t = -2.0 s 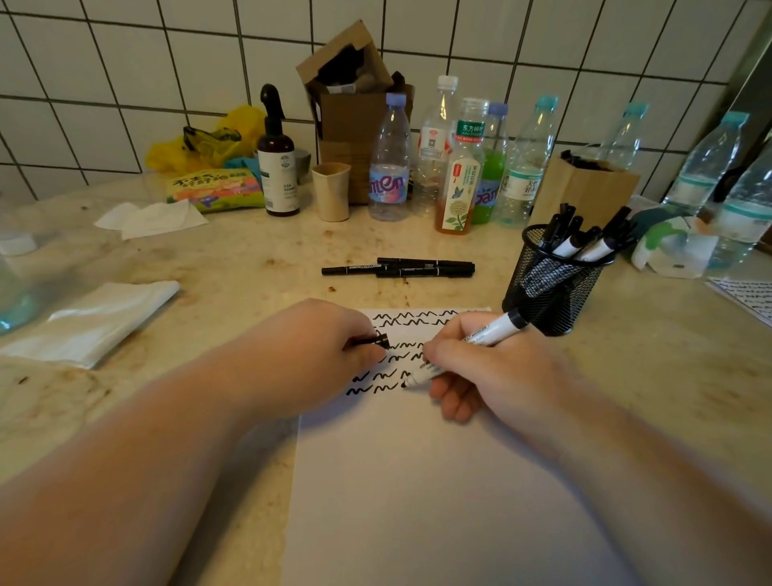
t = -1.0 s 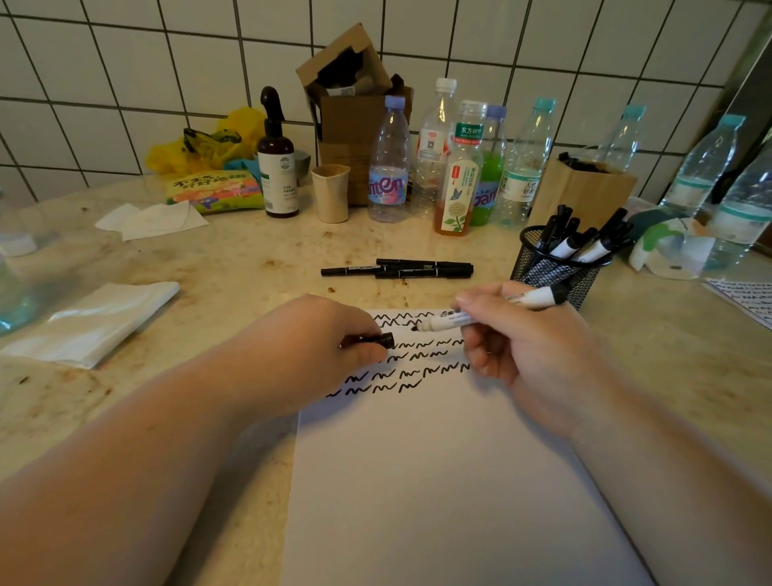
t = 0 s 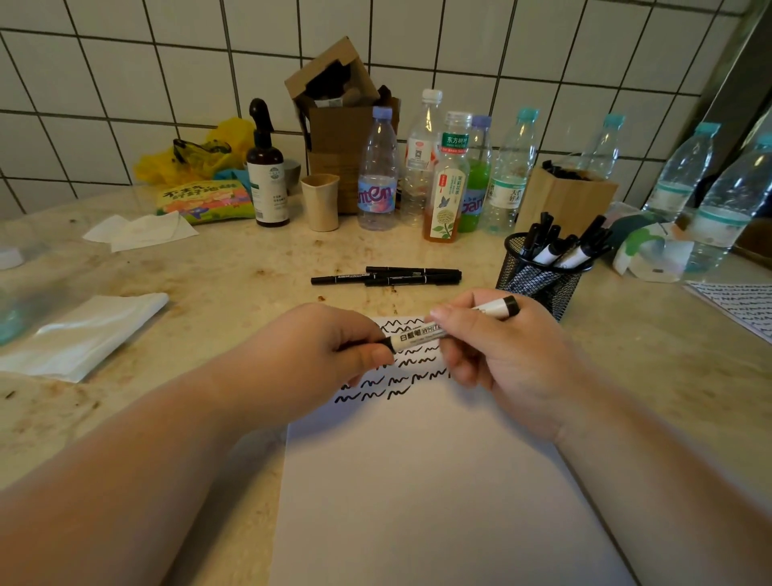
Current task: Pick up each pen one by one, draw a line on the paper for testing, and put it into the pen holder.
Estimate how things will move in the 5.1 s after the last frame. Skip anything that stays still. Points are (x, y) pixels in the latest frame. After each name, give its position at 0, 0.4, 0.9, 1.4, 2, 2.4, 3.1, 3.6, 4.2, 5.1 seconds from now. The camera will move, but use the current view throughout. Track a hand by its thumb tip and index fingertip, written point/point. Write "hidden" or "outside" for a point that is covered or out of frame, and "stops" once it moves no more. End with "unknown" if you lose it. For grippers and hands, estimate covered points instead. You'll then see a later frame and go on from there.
white marker with black cap: (442, 326) (536, 246) (564, 251) hidden hidden hidden hidden hidden hidden hidden
black twin-tip marker pen: (415, 279) (415, 279) (415, 279) (415, 279) (415, 285) (424, 281) (456, 336) (495, 339) (481, 351) (499, 318)
left hand: (390, 345)/(390, 364) (381, 324)/(380, 313) (379, 328)/(379, 330) (373, 335)/(379, 338) (369, 338)/(375, 343) (373, 338)/(374, 349) (412, 355)/(406, 362) (385, 330)/(374, 348) (375, 343)/(368, 357) (381, 345)/(393, 343)
right hand: (434, 311)/(428, 329) (532, 249)/(521, 231) (561, 236)/(552, 236) (534, 236)/(510, 224) (413, 285)/(413, 274) (413, 269)/(415, 274) (441, 304)/(429, 338) (452, 324)/(453, 351) (442, 354)/(445, 372) (464, 306)/(458, 324)

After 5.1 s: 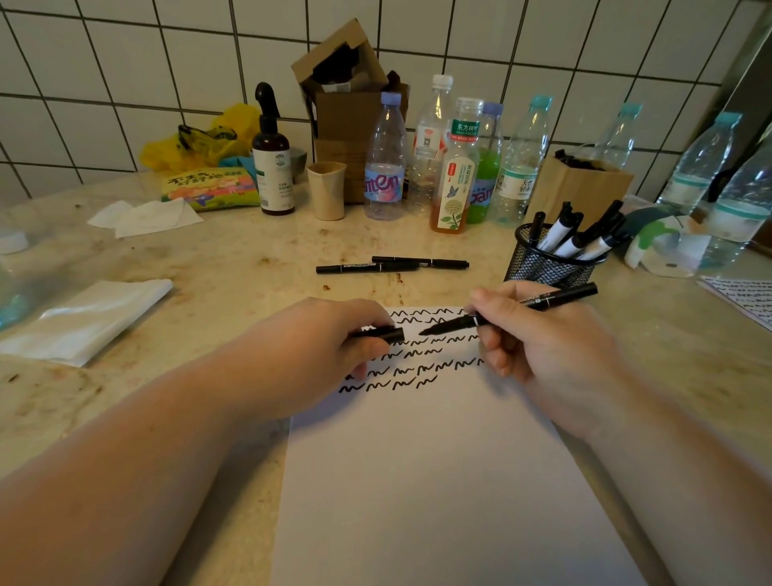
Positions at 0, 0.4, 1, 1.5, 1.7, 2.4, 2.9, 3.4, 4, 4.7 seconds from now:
black twin-tip marker pen: (509, 309) (468, 319) (458, 326) (653, 216) (635, 208) hidden hidden hidden hidden hidden
black twin-tip marker pen: (421, 262) (421, 262) (421, 262) (421, 262) (421, 262) (421, 262) (421, 262) (422, 268) (470, 310) (532, 308)
left hand: (387, 335)/(399, 333) (395, 335)/(409, 332) (402, 334)/(400, 358) (390, 318)/(395, 330) (391, 319)/(396, 327) (393, 321)/(396, 336) (360, 315)/(395, 328) (375, 311)/(399, 319) (408, 330)/(410, 330) (387, 323)/(367, 351)
right hand: (473, 295)/(467, 314) (472, 305)/(460, 312) (458, 322)/(448, 323) (643, 187)/(619, 205) (619, 182)/(602, 202) (552, 189)/(568, 161) (441, 281)/(426, 250) (445, 271)/(436, 255) (444, 320)/(441, 312) (478, 303)/(472, 328)

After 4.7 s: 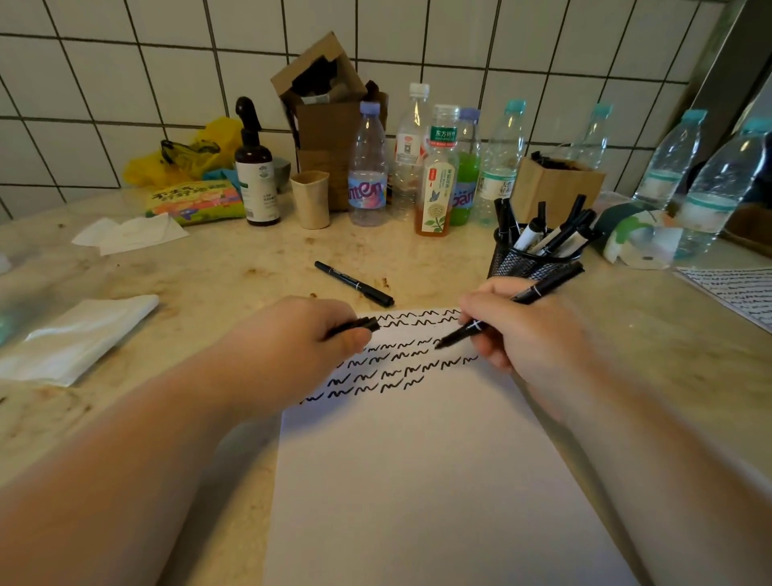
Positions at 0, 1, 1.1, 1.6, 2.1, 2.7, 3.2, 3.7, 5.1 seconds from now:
black twin-tip marker pen: (509, 306) (490, 328) (494, 325) (480, 313) (425, 327) (401, 288) (574, 188) hidden hidden
black twin-tip marker pen: (355, 284) (355, 284) (355, 284) (355, 284) (355, 284) (355, 284) (355, 284) (355, 284) (454, 311)
left hand: (371, 327)/(354, 355) (366, 339)/(342, 368) (366, 339)/(342, 368) (372, 340)/(375, 346) (382, 339)/(389, 342) (382, 335)/(387, 304) (377, 334)/(373, 323) (378, 341)/(364, 343) (396, 338)/(395, 355)
right hand: (458, 304)/(453, 328) (459, 337)/(458, 356) (462, 336)/(463, 356) (446, 302)/(449, 313) (439, 320)/(425, 323) (441, 294)/(425, 293) (581, 181)/(566, 199) (541, 183)/(562, 163) (417, 309)/(397, 317)

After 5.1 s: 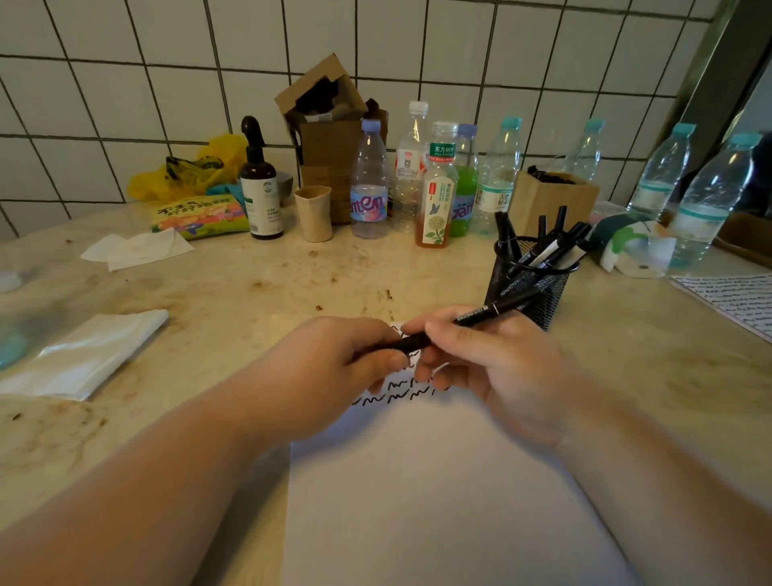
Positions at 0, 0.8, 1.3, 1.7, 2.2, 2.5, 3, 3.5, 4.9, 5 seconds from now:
black twin-tip marker pen: (458, 324) (519, 328) (509, 337) (516, 334) (520, 314) (489, 320) (442, 335) (453, 333) hidden hidden
left hand: (402, 350)/(401, 366) (372, 350)/(355, 372) (370, 349)/(353, 371) (369, 350)/(353, 373) (378, 349)/(379, 355) (379, 349)/(382, 355) (389, 345)/(391, 357) (395, 344)/(398, 372) (381, 344)/(386, 348) (381, 346)/(385, 348)
right hand: (424, 322)/(404, 330) (489, 334)/(483, 345) (484, 341)/(474, 357) (493, 336)/(483, 355) (487, 305)/(483, 326) (480, 299)/(456, 319) (454, 334)/(441, 332) (459, 324)/(445, 328) (507, 257)/(512, 242) (501, 242)/(505, 232)

